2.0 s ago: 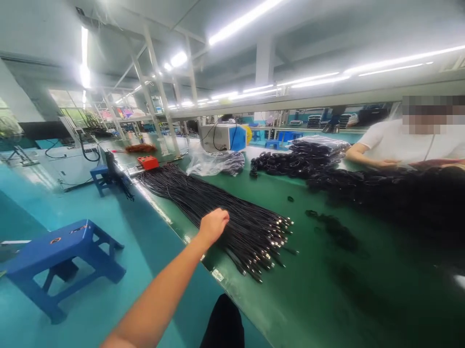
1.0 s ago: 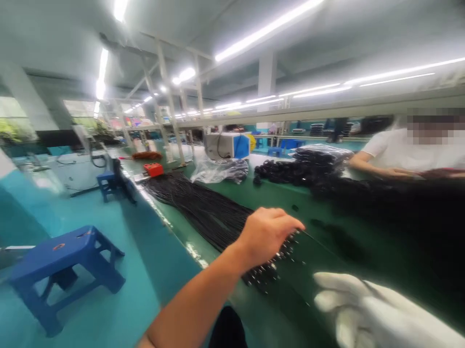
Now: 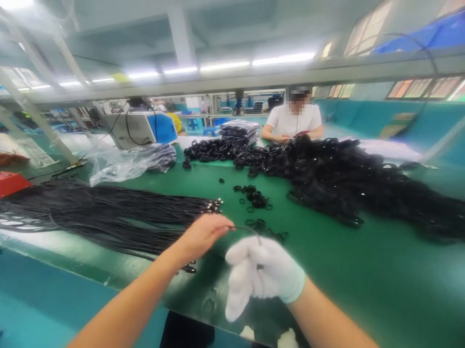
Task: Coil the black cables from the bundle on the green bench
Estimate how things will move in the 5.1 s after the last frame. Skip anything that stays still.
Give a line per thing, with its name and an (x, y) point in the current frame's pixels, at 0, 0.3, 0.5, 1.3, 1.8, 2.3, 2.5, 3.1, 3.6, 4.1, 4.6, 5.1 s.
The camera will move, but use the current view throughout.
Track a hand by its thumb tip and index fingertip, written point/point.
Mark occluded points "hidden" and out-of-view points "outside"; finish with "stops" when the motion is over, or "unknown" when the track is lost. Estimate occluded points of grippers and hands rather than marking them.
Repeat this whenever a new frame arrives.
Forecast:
black cable: (238, 228) (235, 259) (240, 286) (246, 257) (249, 254) (242, 276) (249, 259) (233, 278) (247, 252) (226, 286) (238, 264) (241, 252)
left hand: (225, 229)/(231, 234) (221, 265)/(225, 268) (233, 295)/(233, 301) (231, 236)/(235, 243) (228, 277)/(225, 289) (237, 248)/(236, 249) (219, 240)/(221, 250) (232, 274)/(224, 270) (212, 248)/(213, 256) (223, 278)/(216, 274) (208, 248)/(207, 261) (227, 270)/(223, 283)
right hand: (248, 242)/(229, 254) (276, 201)/(262, 195) (265, 206)/(252, 201) (242, 248)/(219, 250) (257, 217)/(242, 213) (244, 271)/(217, 273) (254, 247)/(231, 240) (230, 269)/(215, 268) (247, 233)/(240, 231) (224, 283)/(211, 285) (236, 246)/(226, 239) (237, 235)/(228, 226)

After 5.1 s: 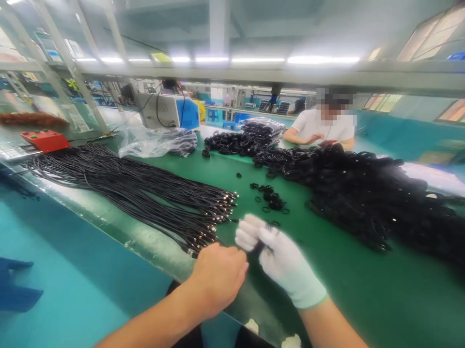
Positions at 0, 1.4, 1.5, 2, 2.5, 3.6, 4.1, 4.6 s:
black cable: (260, 246) (245, 265) (246, 265) (242, 281) (246, 298) (248, 262) (255, 262) (255, 256)
left hand: (242, 260)/(236, 271) (237, 249)/(241, 249) (237, 254)/(242, 250) (232, 268)/(237, 264) (237, 281)/(258, 268) (237, 251)/(254, 252) (248, 250)/(252, 243) (244, 243)/(249, 238)
right hand: (260, 228)/(250, 218) (244, 265)/(226, 269) (244, 270)/(226, 277) (234, 310)/(222, 330) (234, 337)/outside (235, 292)/(225, 263) (249, 265)/(237, 261) (246, 255)/(236, 254)

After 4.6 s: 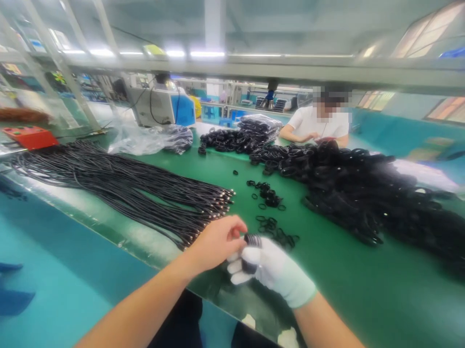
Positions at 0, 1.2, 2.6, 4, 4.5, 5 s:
black cable: (251, 253) (253, 258) (282, 235) (254, 247) (271, 250) (269, 244)
left hand: (240, 240)/(246, 236) (239, 247)/(248, 240) (262, 234)/(257, 240) (256, 275)/(255, 248) (244, 258)/(246, 269) (260, 239)/(273, 225)
right hand: (243, 253)/(233, 252) (247, 257)/(236, 256) (274, 230)/(269, 223) (244, 266)/(255, 219) (266, 276)/(257, 241) (263, 268)/(247, 242)

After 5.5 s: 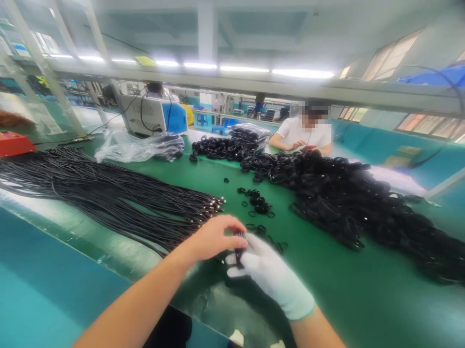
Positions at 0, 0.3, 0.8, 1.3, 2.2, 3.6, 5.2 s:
black cable: hidden hidden hidden hidden hidden (193, 264) (200, 251)
left hand: (244, 243)/(247, 233) (240, 248)/(237, 252) (241, 252)/(236, 260) (227, 243)/(239, 243) (231, 236)/(236, 223) (210, 263)/(214, 262) (197, 248)/(200, 251)
right hand: (242, 253)/(232, 239) (238, 265)/(233, 236) (234, 266)/(229, 249) (231, 276)/(226, 243) (238, 258)/(230, 240) (278, 221)/(283, 207) (226, 285)/(230, 321)

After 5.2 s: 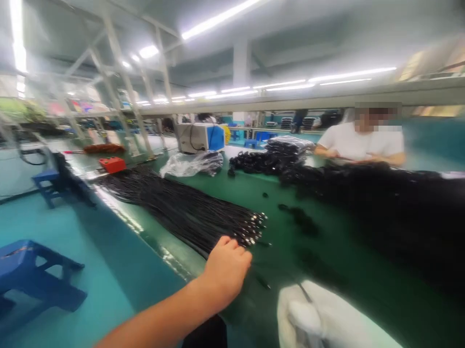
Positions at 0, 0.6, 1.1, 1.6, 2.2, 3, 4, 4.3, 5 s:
black cable: (254, 263) (299, 277) (293, 242) (312, 301) (323, 293) (314, 293) (305, 312) (314, 291) (298, 325)
left hand: (248, 260)/(250, 264) (294, 264)/(301, 275) (250, 240)/(251, 243) (301, 290)/(303, 293) (273, 260)/(274, 272) (270, 252)/(273, 260) (297, 281)/(292, 280) (271, 253)/(270, 263) (283, 280)/(282, 284)
right hand: (291, 303)/(296, 345) (310, 312)/(272, 319) (359, 244)/(350, 260) (323, 264)/(295, 262) (334, 263)/(308, 257) (342, 289)/(311, 278) (306, 303)/(277, 295) (328, 272)/(302, 257) (299, 314)/(287, 313)

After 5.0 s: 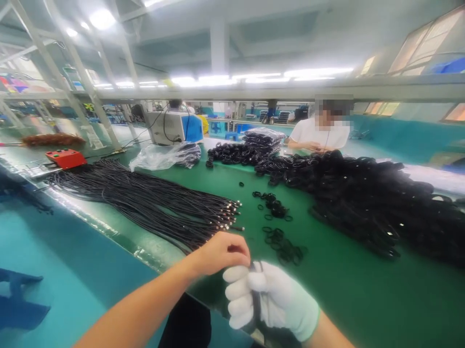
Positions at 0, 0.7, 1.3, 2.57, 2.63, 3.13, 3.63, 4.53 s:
black cable: (256, 292) (271, 253) (253, 275) (252, 270) (251, 274) (255, 296) (256, 304) (259, 262)
left hand: (248, 257)/(248, 262) (252, 267)/(248, 278) (251, 260)/(247, 258) (246, 268)/(247, 261) (245, 269)/(245, 263) (242, 279)/(255, 276) (246, 281)/(262, 283) (249, 246)/(253, 244)
right hand: (254, 282)/(246, 284) (270, 234)/(260, 225) (246, 270)/(238, 269) (246, 289)/(236, 301) (245, 296)/(235, 308) (248, 326)/(242, 343) unknown

